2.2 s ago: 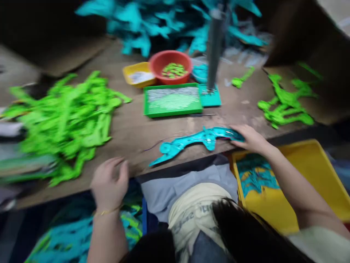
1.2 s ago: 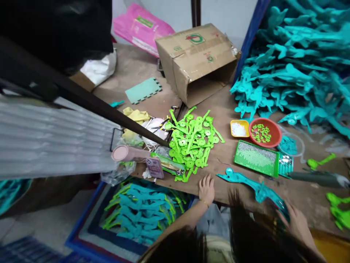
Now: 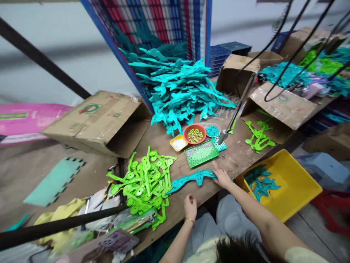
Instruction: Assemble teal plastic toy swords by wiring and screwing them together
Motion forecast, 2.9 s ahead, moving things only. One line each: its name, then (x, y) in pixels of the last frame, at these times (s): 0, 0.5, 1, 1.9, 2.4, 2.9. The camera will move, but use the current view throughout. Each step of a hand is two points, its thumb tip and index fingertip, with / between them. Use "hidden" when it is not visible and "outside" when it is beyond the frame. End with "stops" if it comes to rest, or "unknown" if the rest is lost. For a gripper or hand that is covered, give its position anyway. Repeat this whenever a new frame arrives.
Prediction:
teal plastic toy sword piece: (194, 178) (197, 166) (197, 136) hidden hidden hidden
left hand: (194, 197)/(193, 196) (183, 176)/(182, 178) (198, 111)/(198, 109) (185, 91)/(190, 94) (211, 103)/(212, 103) (208, 104)/(209, 106)
right hand: (213, 179)/(212, 171) (230, 150)/(229, 152) (226, 110)/(227, 108) (201, 103)/(202, 107) (215, 93)/(215, 97) (236, 74)/(239, 67)

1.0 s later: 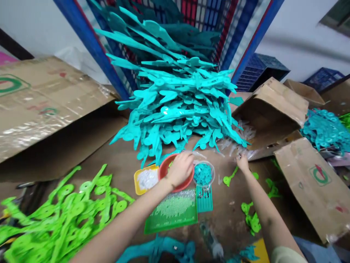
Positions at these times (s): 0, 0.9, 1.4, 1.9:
left hand: (192, 163)/(195, 158) (189, 115)/(195, 120) (220, 140)/(220, 139) (214, 139)/(215, 140)
right hand: (235, 156)/(238, 153) (205, 134)/(205, 137) (231, 134)/(228, 138) (277, 127)/(287, 120)

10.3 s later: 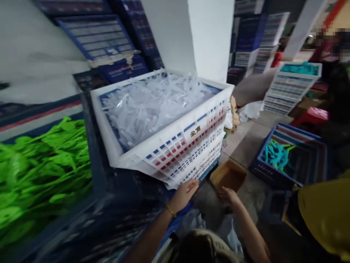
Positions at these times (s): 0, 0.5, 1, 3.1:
small open cardboard box: (229, 178) (230, 167) (230, 167) hidden
bunch of translucent white plastic parts: hidden (168, 111) (160, 107) (248, 151)
left hand: (197, 187)/(199, 185) (165, 130)/(141, 119) (160, 115)/(136, 103) (253, 144)/(247, 137)
right hand: (223, 184)/(222, 187) (185, 111)/(181, 99) (157, 91)/(159, 101) (248, 137)/(245, 138)

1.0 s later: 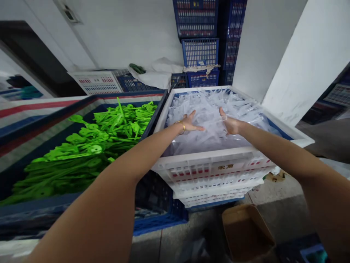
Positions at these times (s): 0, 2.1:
bunch of translucent white plastic parts: (209, 123) (292, 244)
left hand: (204, 130)/(192, 110) (309, 246)/(302, 221)
right hand: (213, 110)/(211, 117) (305, 227)/(297, 220)

